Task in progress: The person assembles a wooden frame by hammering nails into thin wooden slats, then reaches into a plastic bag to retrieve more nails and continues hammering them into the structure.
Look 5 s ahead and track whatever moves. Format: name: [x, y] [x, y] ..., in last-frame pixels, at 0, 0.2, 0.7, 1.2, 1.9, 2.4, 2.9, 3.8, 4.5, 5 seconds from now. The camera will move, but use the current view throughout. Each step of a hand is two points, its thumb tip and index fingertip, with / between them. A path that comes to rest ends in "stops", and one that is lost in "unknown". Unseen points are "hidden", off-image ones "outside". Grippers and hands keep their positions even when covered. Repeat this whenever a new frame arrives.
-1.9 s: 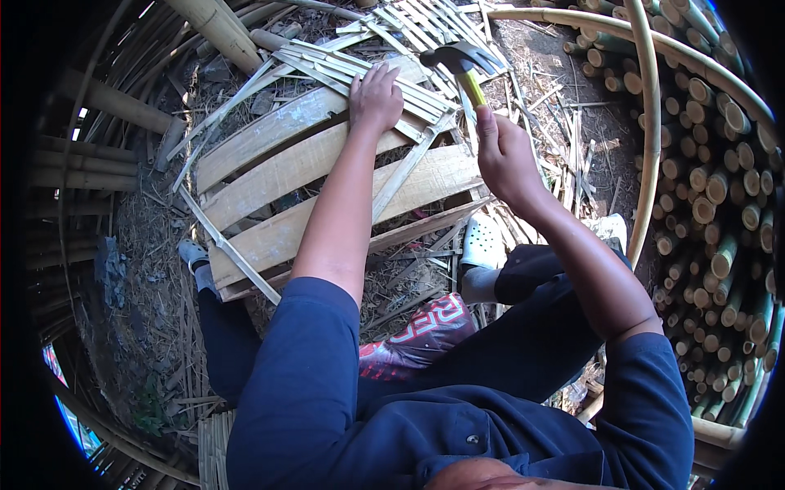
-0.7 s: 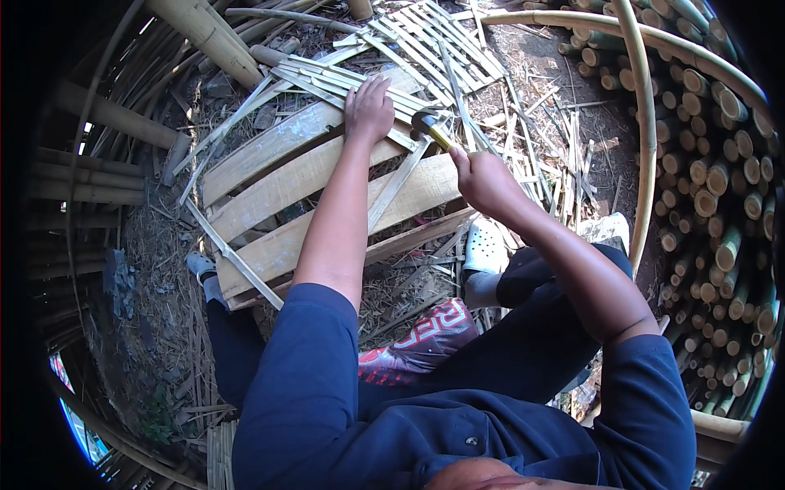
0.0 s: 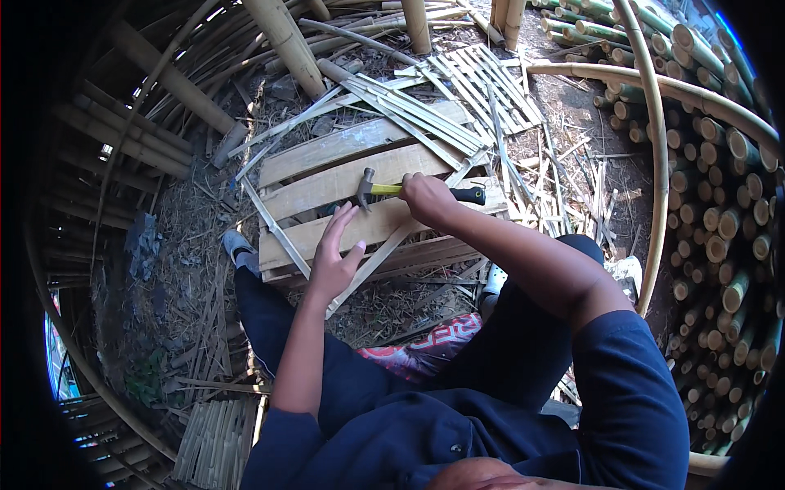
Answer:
claw hammer with yellow and black handle: [405, 190] [364, 195] [341, 215] stops
bamboo slat frame: [362, 181] [362, 181] [347, 189] [339, 192] [345, 196] [340, 201] [335, 208] [326, 225] [284, 278] [284, 278]
left hand: [360, 243]/[357, 208] [323, 262]/[300, 239] [328, 271]/[286, 253] [311, 285]/[274, 250] [325, 284]/[294, 246] [323, 284]/[295, 246] [322, 285]/[294, 247] [322, 284]/[292, 248] [292, 264]/[276, 245] [245, 265]/[250, 261]
right hand: [408, 196]/[411, 193] [373, 196]/[376, 192] [440, 134]/[464, 122] [447, 145]/[467, 137] [441, 178]/[463, 134] [442, 161]/[439, 151] [437, 160]/[439, 159] [446, 161]/[448, 164] [353, 250]/[341, 229] [342, 264]/[331, 242]

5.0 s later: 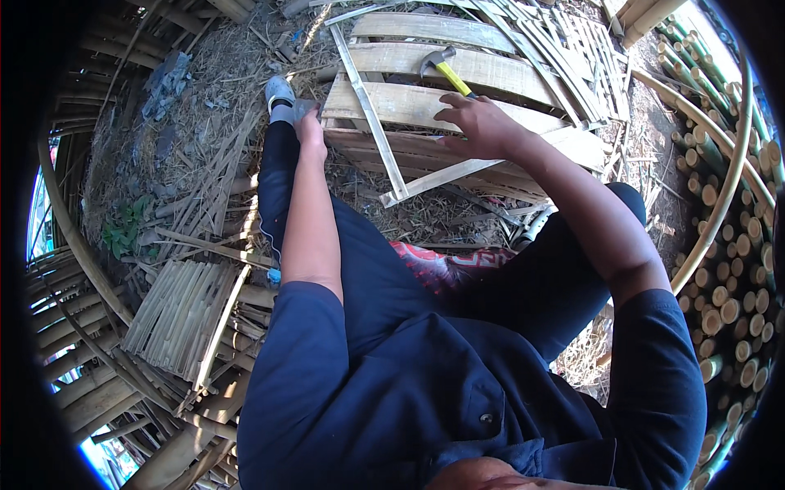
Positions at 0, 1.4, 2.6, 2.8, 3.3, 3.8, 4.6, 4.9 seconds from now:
clear plastic bag: [305, 114] [313, 125] [410, 166] [414, 160] [342, 199] [403, 145] [373, 35] [389, 39]
left hand: [312, 108]/[317, 108] [267, 102]/[262, 93] [391, 154]/[384, 131] [397, 140]/[379, 119] [333, 198]/[329, 183] [386, 152]/[371, 113] [332, 54]/[353, 39] [342, 62]/[355, 47]
right hand: [445, 142]/[440, 117] [453, 135]/[450, 117] [429, 164]/[395, 147] [421, 205]/[393, 154] [390, 225]/[388, 170] [431, 147]/[414, 122] [500, 93]/[514, 73] [495, 110]/[498, 98]

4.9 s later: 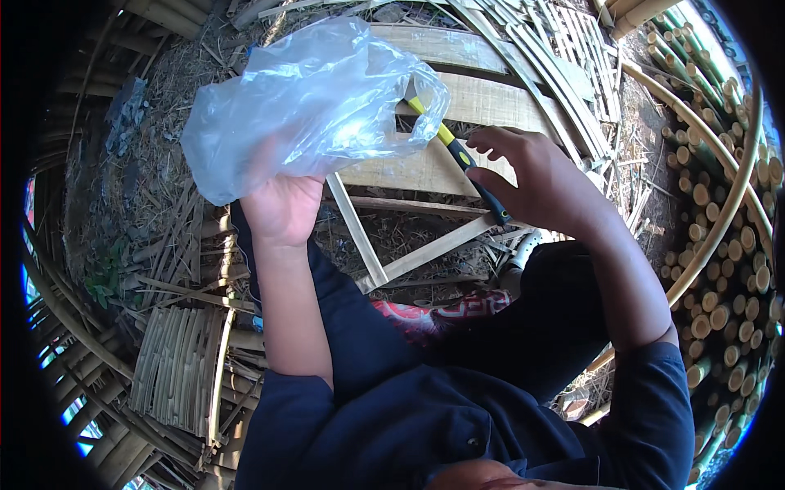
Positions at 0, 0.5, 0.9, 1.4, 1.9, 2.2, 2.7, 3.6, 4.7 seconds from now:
clear plastic bag: [313, 108] [278, 112] [275, 127] [245, 127] [295, 138] [361, 151] [376, 137] [434, 147] [391, 138]
left hand: [260, 136]/[279, 99] [230, 159]/[252, 119] [222, 182]/[246, 129] [205, 176]/[222, 130] [238, 187]/[259, 139] [289, 167]/[323, 134] [319, 140]/[349, 124] [375, 182]/[395, 158] [357, 172]/[318, 115]
right hand: [475, 172]/[477, 149] [458, 115]/[464, 100] [475, 119]/[476, 102] [482, 116]/[478, 103] [426, 148]/[453, 84] [444, 126]/[443, 114] [433, 139]/[481, 31] [423, 171]/[410, 124] [430, 157]/[409, 148]

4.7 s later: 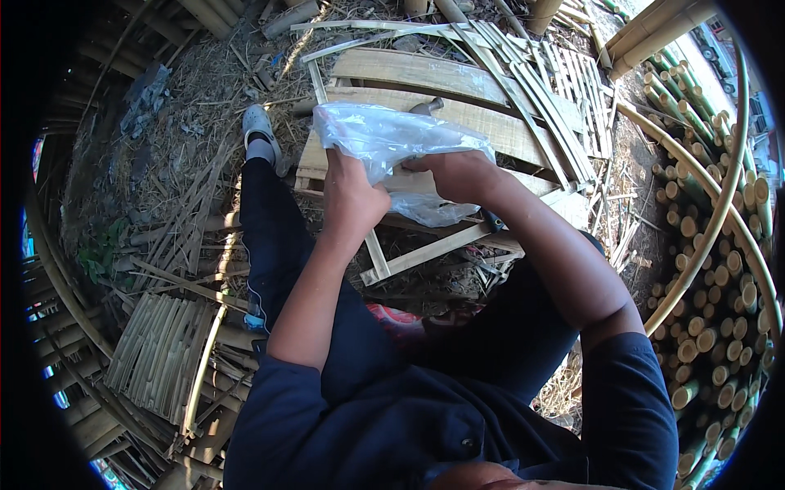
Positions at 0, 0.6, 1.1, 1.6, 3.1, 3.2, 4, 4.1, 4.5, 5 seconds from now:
claw hammer with yellow and black handle: [456, 159] [456, 159] [456, 159] [456, 159] [456, 159] [456, 159] [480, 168] [472, 159] [557, 120] [568, 134]
clear plastic bag: [402, 153] [410, 150] [407, 147] [390, 138] [288, 191] stops
small metal nails: hidden hidden hidden [433, 191] [438, 169] [422, 180] [365, 183] [350, 187] hidden hidden
left hand: [371, 178]/[345, 123] [380, 181]/[360, 133] [378, 175]/[354, 124] [370, 164]/[353, 119] [398, 158]/[404, 135] [426, 184]/[432, 162] [387, 174]/[396, 169] [366, 180]/[375, 173] [371, 173]/[379, 166] [364, 173]/[373, 166]
right hand: [435, 173]/[417, 164] [421, 158]/[430, 149] [439, 150]/[428, 147] [442, 186]/[439, 180] [443, 168]/[446, 170] [426, 173]/[430, 177] [468, 167]/[472, 157] [468, 160]/[472, 152] [529, 122]/[555, 127] [540, 130]/[570, 142]

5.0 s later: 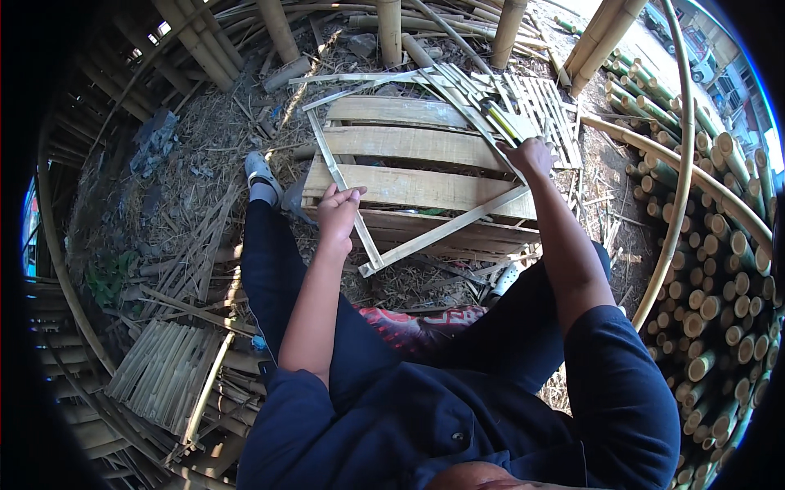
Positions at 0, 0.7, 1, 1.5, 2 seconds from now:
claw hammer with yellow and black handle: [514, 137] [529, 194] [542, 197] [531, 204] [535, 186]
bamboo slat frame: [413, 156] [436, 169] [444, 179] [439, 180] [434, 176]
left hand: [355, 193]/[362, 188] [385, 222]/[388, 226] [426, 268]/[427, 275] [357, 133]/[356, 134] [340, 120]/[337, 120]
right hand: [497, 144]/[527, 150] [503, 206]/[520, 224] [523, 219]/[530, 226] [516, 216]/[530, 227] [518, 211]/[524, 215]

